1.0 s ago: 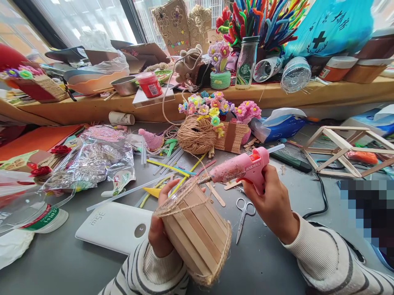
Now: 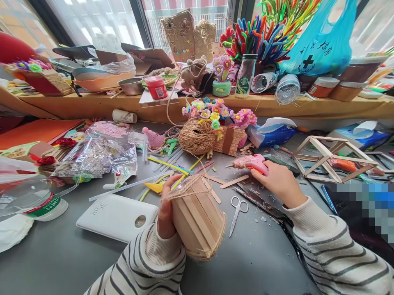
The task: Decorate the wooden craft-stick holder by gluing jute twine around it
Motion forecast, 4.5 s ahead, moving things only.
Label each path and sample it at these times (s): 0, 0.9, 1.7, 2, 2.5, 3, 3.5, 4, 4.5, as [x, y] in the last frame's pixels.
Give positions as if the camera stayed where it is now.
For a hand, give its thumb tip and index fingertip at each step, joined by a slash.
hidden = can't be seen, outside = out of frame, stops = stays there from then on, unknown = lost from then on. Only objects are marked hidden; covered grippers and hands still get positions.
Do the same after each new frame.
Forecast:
wooden craft-stick holder: [198, 216] [199, 219] [199, 228] [201, 233] [201, 238] [198, 238] [195, 239] [192, 240] [191, 241]
pink hot glue gun: [252, 163] [240, 167] stops
jute twine strand: [201, 164] [212, 202] [218, 195] [218, 193] [219, 190] [218, 191] [218, 191] [216, 197] [215, 197]
left hand: [167, 195]/[180, 178] [181, 198]/[186, 179] [180, 197]/[191, 180] [180, 194]/[195, 182] [177, 191]/[197, 182] unknown
right hand: [252, 168]/[259, 174] [222, 201]/[221, 205] [225, 191]/[231, 205] [224, 190]/[230, 204] [226, 190]/[224, 192] [226, 190]/[225, 192] [223, 191]/[223, 193] [219, 196]/[220, 198] [218, 198]/[219, 204]

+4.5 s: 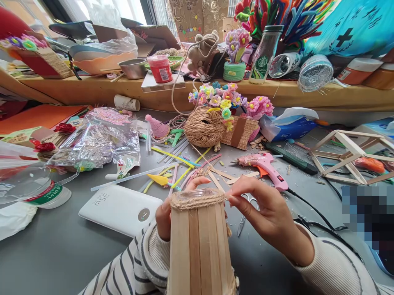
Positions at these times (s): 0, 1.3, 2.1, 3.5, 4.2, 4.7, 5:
wooden craft-stick holder: [199, 244] [204, 245] [205, 238] [218, 188] [211, 203] [215, 211] [213, 215]
jute twine strand: [226, 196] [226, 193] [209, 187] [216, 157] stops
left hand: [170, 198]/[207, 182] [178, 199]/[207, 181] [180, 187]/[208, 168] [204, 204]/[188, 165] [203, 192]/[192, 166] [206, 198]/[204, 170] [206, 199]/[201, 170]
right hand: [229, 197]/[230, 204] [229, 195]/[230, 202] [230, 233]/[222, 188] [212, 208]/[227, 178] [225, 198]/[233, 182] [208, 218]/[219, 173] [205, 221]/[221, 174]

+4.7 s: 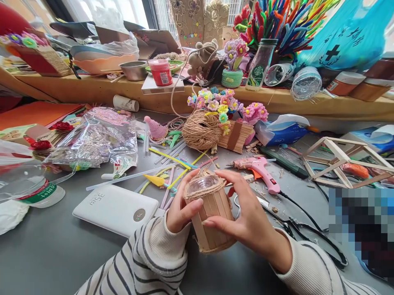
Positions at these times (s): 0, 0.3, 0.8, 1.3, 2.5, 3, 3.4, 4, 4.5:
wooden craft-stick holder: [210, 211] [208, 215] [209, 215] [210, 214] [205, 224] [205, 230] [202, 236] [201, 241] [203, 236]
jute twine strand: [212, 161] [212, 161] [212, 161] [212, 161] [222, 199] [221, 201] [222, 195] [228, 185] [228, 193]
left hand: [201, 199]/[201, 172] [201, 200]/[198, 172] [196, 199]/[198, 174] [183, 188]/[185, 169] [190, 197]/[200, 172] [185, 197]/[200, 175] [180, 193]/[202, 175] [175, 193]/[205, 175] [184, 189]/[205, 177]
right hand: [203, 218]/[215, 175] [200, 221]/[216, 176] [199, 221]/[219, 176] [204, 214]/[221, 176] [228, 199]/[225, 200] [226, 203]/[228, 207] [230, 192]/[226, 197] [236, 182]/[235, 187] [235, 189]/[236, 197]

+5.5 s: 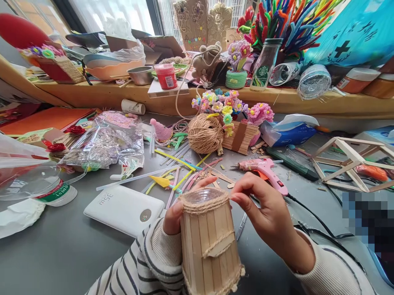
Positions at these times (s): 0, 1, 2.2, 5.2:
wooden craft-stick holder: [210, 240] [200, 246] [195, 242] [182, 259]
jute twine strand: [230, 197] [226, 197] [221, 196] [219, 204]
left hand: [189, 202]/[216, 180] [176, 193]/[221, 179] [170, 194]/[212, 181] [167, 187]/[215, 185]
right hand: [232, 191]/[235, 201] [228, 194]/[228, 201] [225, 198]/[216, 200] [226, 208]/[223, 215]

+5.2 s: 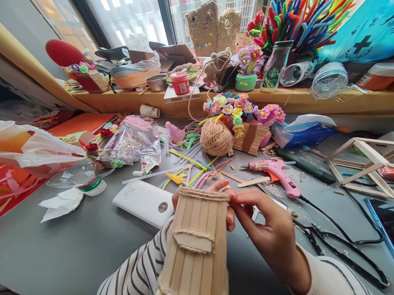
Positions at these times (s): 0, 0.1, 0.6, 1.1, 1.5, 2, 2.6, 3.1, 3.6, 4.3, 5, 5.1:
wooden craft-stick holder: [197, 243] [204, 244] [223, 224] [228, 195] [229, 198] [229, 202] [231, 200] [231, 199] stops
jute twine strand: [230, 197] [232, 197] [212, 160] stops
left hand: [183, 181]/[226, 182] [183, 186]/[227, 181] [210, 204]/[217, 171] [239, 212]/[221, 165] [243, 227]/[218, 170] [246, 239]/[219, 178] [240, 229]/[219, 176] [240, 225]/[221, 175] [238, 222]/[221, 176] [235, 218]/[224, 175] [236, 221]/[216, 170] [235, 221]/[216, 168]
right hand: [236, 202]/[233, 207] [237, 199]/[235, 205] [253, 178]/[229, 176] [238, 210]/[231, 166] [238, 232]/[237, 168] [240, 247]/[242, 166] [242, 237]/[244, 166] [239, 230]/[242, 167] [238, 226]/[238, 173] [236, 224]/[235, 174] [229, 235]/[221, 187] [232, 236]/[224, 187]

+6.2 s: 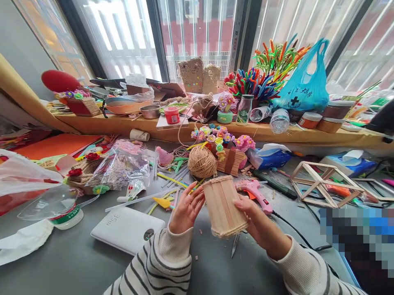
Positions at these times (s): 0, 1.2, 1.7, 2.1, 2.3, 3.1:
wooden craft-stick holder: [224, 206] [255, 215] [217, 207] [209, 216] [211, 221] hidden
jute twine strand: [198, 184] [205, 183] [212, 175] [212, 175] [219, 188] [230, 180]
left hand: [186, 195]/[194, 184] [186, 194]/[189, 189] [205, 216]/[208, 192] [204, 210]/[209, 192] [211, 213]/[210, 193] unknown
right hand: [233, 197]/[218, 195] [260, 195]/[225, 205] [217, 218]/[222, 189] [210, 230]/[217, 193] [220, 197]/[217, 192] [236, 182]/[235, 188]

